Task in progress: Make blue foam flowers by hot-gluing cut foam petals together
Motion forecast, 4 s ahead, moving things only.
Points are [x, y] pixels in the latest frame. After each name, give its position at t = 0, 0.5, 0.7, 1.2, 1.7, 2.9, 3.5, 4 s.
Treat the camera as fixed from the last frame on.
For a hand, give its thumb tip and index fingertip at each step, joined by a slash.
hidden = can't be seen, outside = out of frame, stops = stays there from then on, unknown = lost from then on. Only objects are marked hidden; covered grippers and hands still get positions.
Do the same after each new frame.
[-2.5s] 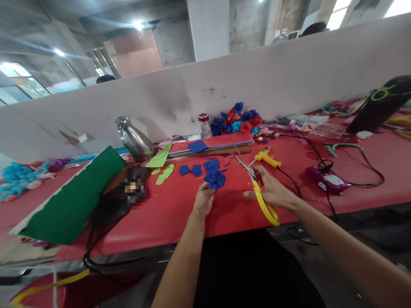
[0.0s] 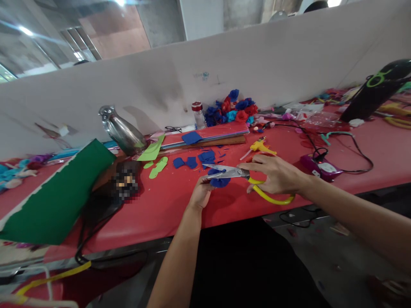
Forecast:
scissors with yellow and red handles: [247, 174] [249, 165] [242, 167] [234, 165] [232, 168] stops
blue foam flower: [219, 177] [215, 173] [214, 173] [214, 172] [209, 168] [211, 169] [215, 173] [215, 171]
left hand: [218, 185]/[217, 177] [216, 183]/[210, 180] [217, 177]/[213, 178] [213, 174]/[213, 176] [210, 175]/[210, 174] [217, 177]/[214, 176] stops
right hand: [246, 190]/[237, 169] [242, 175]/[241, 162] [240, 172]/[241, 168] [235, 172]/[236, 164] [227, 171]/[217, 155] [215, 181]/[213, 178] [216, 183]/[216, 182] [216, 182]/[216, 182]

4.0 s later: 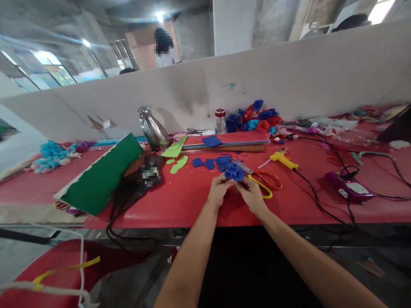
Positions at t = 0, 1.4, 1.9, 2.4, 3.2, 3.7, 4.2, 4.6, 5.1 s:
scissors with yellow and red handles: [249, 173] [249, 173] [249, 173] [249, 173] [249, 173] [247, 173] [249, 174] [258, 171] [260, 171]
blue foam flower: [234, 173] [248, 125] [254, 113] [241, 116] [240, 118] hidden hidden hidden hidden
left hand: [238, 180]/[236, 180] [230, 160]/[232, 152] [235, 163]/[244, 157] [236, 164]/[246, 159] [237, 165]/[246, 163] [229, 160]/[234, 158] [219, 159]/[219, 155] [220, 159]/[221, 156] [220, 160]/[225, 158]
right hand: [234, 184]/[233, 184] [252, 129]/[253, 128] [256, 113]/[258, 112] [243, 118]/[243, 118] [232, 133]/[229, 132] [251, 169]/[246, 170] [260, 184]/[255, 179] [272, 181]/[266, 176] [275, 178]/[268, 175]

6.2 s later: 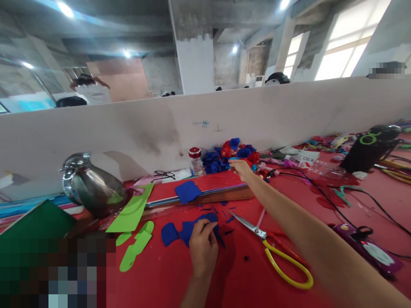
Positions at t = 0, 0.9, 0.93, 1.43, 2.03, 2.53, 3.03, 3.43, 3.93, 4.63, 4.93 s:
stack of blue foam petals: [209, 220] [209, 220] [209, 220] [209, 220] [209, 220] [209, 220] [209, 220] [216, 226] [216, 226] [220, 228] [220, 229]
left hand: [208, 229]/[218, 224] [208, 229]/[218, 225] [208, 229]/[217, 225] [205, 230]/[207, 219] [195, 226]/[196, 217] [175, 227]/[178, 217] [196, 224]/[195, 217] [216, 231]/[211, 220] [213, 235]/[212, 225] [224, 238]/[227, 230] [223, 238]/[228, 231]
right hand: [229, 166]/[226, 162] [220, 211]/[212, 211] [221, 216]/[213, 215] [224, 233]/[214, 233] [220, 253]/[211, 254] [227, 245]/[223, 238] [229, 233]/[227, 235] [227, 229]/[223, 220] [226, 229]/[227, 230] [227, 229]/[227, 230] [227, 230]/[226, 233]

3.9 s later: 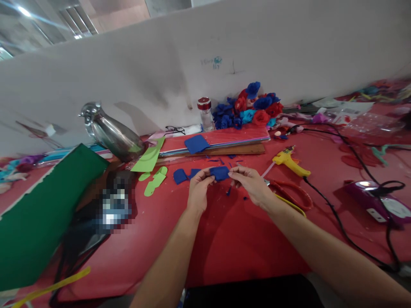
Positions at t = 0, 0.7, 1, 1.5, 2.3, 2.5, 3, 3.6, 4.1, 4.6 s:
left hand: [215, 177]/[214, 171] [224, 180]/[227, 174] [223, 180]/[228, 175] [220, 179]/[225, 175] [221, 178]/[218, 173] [221, 178]/[219, 174] [219, 179]/[218, 173] [207, 176]/[210, 172] [224, 178]/[219, 166] [218, 177]/[215, 166]
right hand: [227, 173]/[228, 175] [228, 173]/[228, 175] [228, 174]/[227, 177] [226, 175]/[224, 178] [226, 179]/[223, 176] [226, 179]/[222, 176] [227, 175]/[224, 176] [236, 165]/[235, 167] [227, 173]/[227, 173] [226, 176]/[226, 180]

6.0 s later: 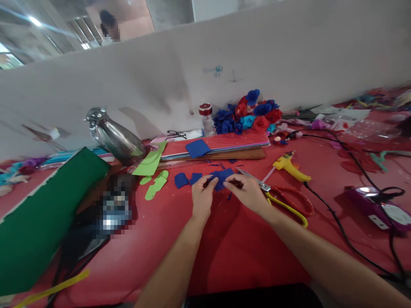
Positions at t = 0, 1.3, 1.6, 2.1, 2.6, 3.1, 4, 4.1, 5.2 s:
single blue foam petal: hidden hidden hidden hidden hidden [226, 192] [244, 237] stops
left hand: [217, 178]/[217, 178] [216, 179]/[219, 178] [211, 178]/[213, 177] [207, 176]/[209, 175] [205, 176]/[206, 175] [224, 190]/[228, 186] [126, 242]/[132, 234] [110, 246]/[116, 236] unknown
right hand: [224, 183]/[223, 186] [224, 187]/[226, 192] [224, 186]/[225, 190] [277, 214]/[270, 213] [287, 209]/[277, 199] [289, 210]/[279, 201] [245, 237]/[244, 234] [246, 238]/[245, 234] [244, 237]/[246, 231]

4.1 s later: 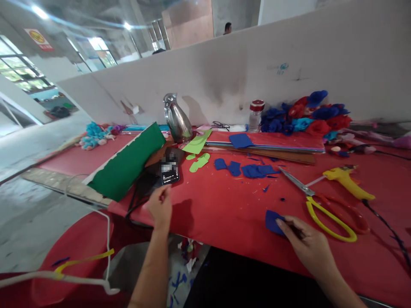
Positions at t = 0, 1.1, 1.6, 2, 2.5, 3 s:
large dark green sheet: [127, 164] hidden [127, 162] [128, 163] [129, 163] [135, 160]

